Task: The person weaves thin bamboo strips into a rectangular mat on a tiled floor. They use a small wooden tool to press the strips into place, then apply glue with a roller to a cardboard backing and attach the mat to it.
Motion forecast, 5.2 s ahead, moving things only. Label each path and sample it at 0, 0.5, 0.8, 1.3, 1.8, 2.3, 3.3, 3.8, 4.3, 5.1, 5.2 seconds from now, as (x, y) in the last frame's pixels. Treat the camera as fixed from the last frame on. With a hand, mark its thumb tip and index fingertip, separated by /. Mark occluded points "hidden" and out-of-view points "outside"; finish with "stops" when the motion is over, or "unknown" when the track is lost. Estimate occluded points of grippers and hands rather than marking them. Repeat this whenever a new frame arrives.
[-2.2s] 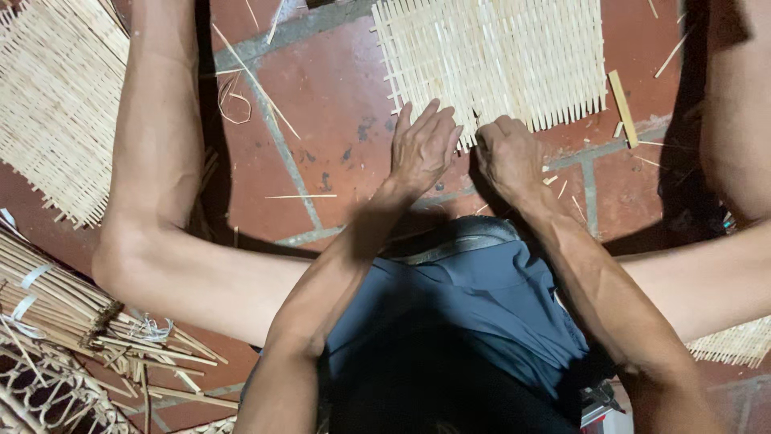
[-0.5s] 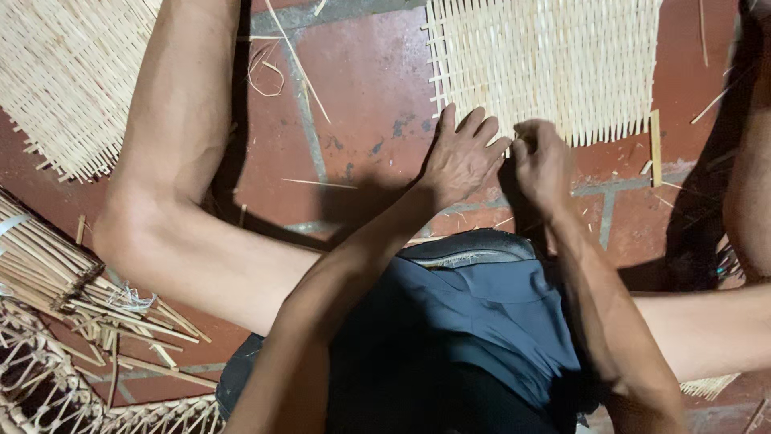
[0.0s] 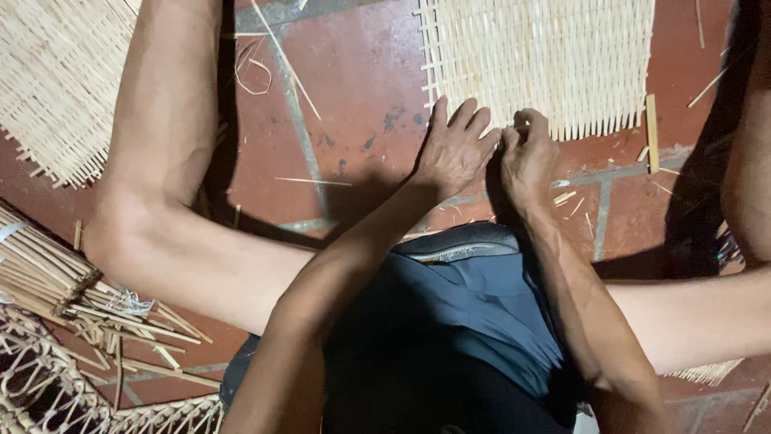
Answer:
left hand: (491, 150)/(492, 130) (491, 149)/(495, 128) (480, 153)/(491, 133) (479, 158)/(496, 135) (475, 158)/(485, 131) (485, 145)/(493, 94) (461, 146)/(495, 124) (466, 145)/(491, 122) (471, 139)/(497, 115) stops
right hand: (512, 128)/(524, 114) (510, 136)/(524, 117) (511, 147)/(515, 138) (500, 146)/(504, 163) (493, 152)/(493, 158) (496, 142)/(497, 149) (496, 145)/(496, 154) (496, 149)/(496, 156) (499, 137)/(499, 146) (515, 22)/(523, 28) outside

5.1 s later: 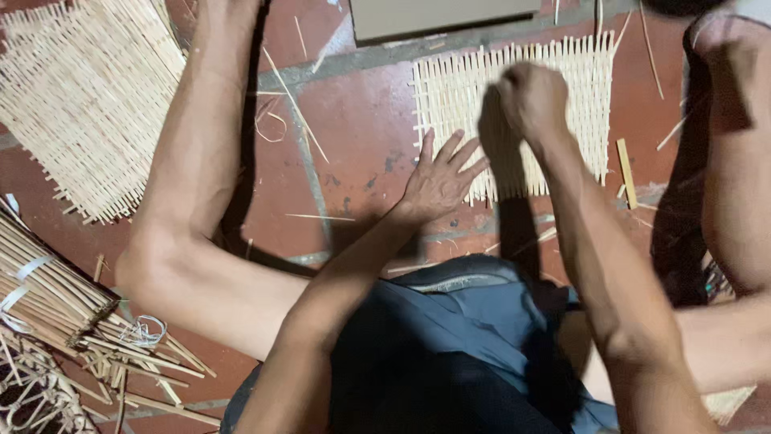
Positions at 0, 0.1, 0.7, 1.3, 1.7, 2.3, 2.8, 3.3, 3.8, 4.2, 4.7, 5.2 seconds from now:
woven bamboo mat: (512, 123) (512, 123) (512, 123) (512, 123) (512, 123) (512, 123) (512, 123) (512, 123) (462, 140) (452, 143) (456, 151) (456, 151)
left hand: (468, 182)/(485, 157) (467, 184)/(485, 156) (458, 191)/(483, 167) (453, 185)/(479, 161) (455, 189)/(470, 169) (456, 182)/(481, 156) (448, 183)/(475, 155) (417, 142)/(413, 115) (356, 138)/(356, 122) (360, 131)/(361, 122) outside/(710, 433) (462, 162)/(437, 98)
right hand: (499, 82)/(505, 86) (483, 56)/(486, 58) (472, 51)/(480, 39) (474, 52)/(470, 50) (466, 55)/(467, 49) (484, 48)/(479, 43) (468, 52)/(486, 51) (587, 112)/(581, 110) (549, 139)/(550, 128) (607, 132)/(605, 121) (528, 105)/(544, 114) (541, 119)/(539, 107)

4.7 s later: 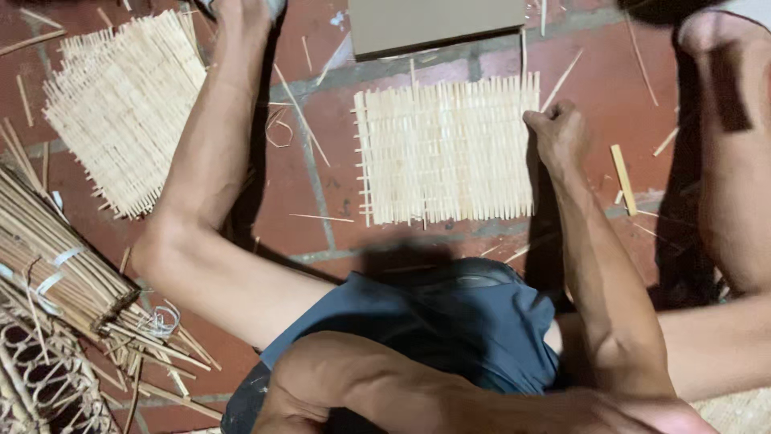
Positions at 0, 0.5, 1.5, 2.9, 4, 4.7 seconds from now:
left hand: outside/(655, 413) (460, 170)/(435, 109) (454, 185)/(438, 128) (586, 225)/(627, 194) (754, 336)/outside (433, 159)/(418, 126)
right hand: (529, 118)/(545, 126) (541, 131)/(538, 119) (540, 163)/(542, 152) outside outside outside

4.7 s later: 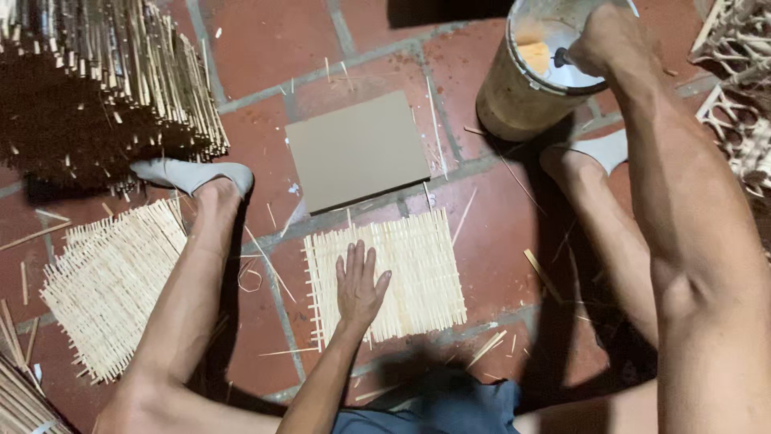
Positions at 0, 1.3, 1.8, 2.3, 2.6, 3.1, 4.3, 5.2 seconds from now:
glue roller with black handle: (549, 57) (623, 40) (598, 41) (492, 41) (367, 125) (388, 128) (441, 156) (417, 99)
left hand: (389, 275)/(371, 249) (384, 271)/(363, 242) (388, 269)/(368, 240) (392, 269)/(371, 241) (384, 264)/(370, 243) (326, 209)/(318, 200) (327, 207)/(324, 205) (323, 206)/(320, 207)
right hand: (577, 52)/(603, 32) (657, 102)/(652, 97) (641, 112)/(651, 103) (541, 93)/(545, 88) (423, 133)/(426, 120) (431, 123)/(435, 109) (467, 185)/(470, 178) (436, 141)/(440, 140)

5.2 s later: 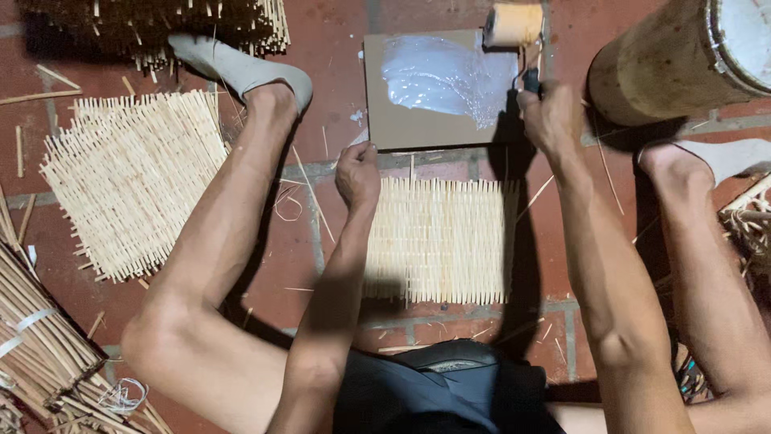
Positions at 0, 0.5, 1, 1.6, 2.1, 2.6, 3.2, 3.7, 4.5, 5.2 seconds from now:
glue roller with black handle: (522, 46) (447, 126) (407, 91) (407, 118) (492, 103) (449, 70) (395, 29) (567, 15) (520, 155) (426, 160)
left hand: (372, 146)/(368, 146) (376, 144)/(374, 138) (375, 140)/(372, 136) (411, 211)/(409, 199) (408, 219)/(406, 203) (406, 218)/(405, 204) (407, 219)/(406, 206) (413, 226)/(404, 215) (415, 219)/(403, 216) (417, 217)/(406, 211)
right hand: (526, 104)/(529, 104) (457, 178)/(465, 167) (418, 145)/(427, 142) (463, 129)/(467, 122) (545, 113)/(551, 96) (503, 67)/(502, 50) (447, 22)/(447, 9) (609, 0)/outside (523, 218)/(529, 230) (441, 208)/(449, 189)

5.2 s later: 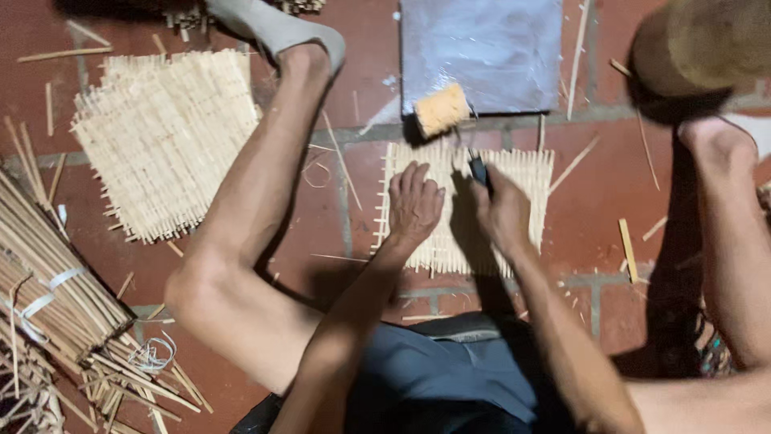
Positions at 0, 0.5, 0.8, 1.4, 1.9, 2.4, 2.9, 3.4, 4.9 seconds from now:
glue roller with black handle: (457, 130) (573, 87) (705, 43) outside hidden hidden hidden outside hidden
rectangular cardboard sheet: (481, 53) (481, 53) (481, 53) (481, 53) (481, 53) (480, 61) (530, 118) (473, 214) (476, 205)
left hand: (442, 191)/(431, 185) (433, 194)/(423, 190) (432, 192)/(422, 186) (446, 192)/(427, 160) (387, 52)/(383, 67) (404, 20)/(397, 66) (365, 85)/(385, 101) (393, 208)/(388, 198) (395, 210)/(404, 190)
right hand: (471, 180)/(480, 161) (623, 96)/(638, 83) (747, 122)/(757, 99) outside (585, 69)/(583, 59) (553, 58)/(546, 64) (650, 117)/(628, 106) (542, 227)/(539, 207) (543, 227)/(539, 203)

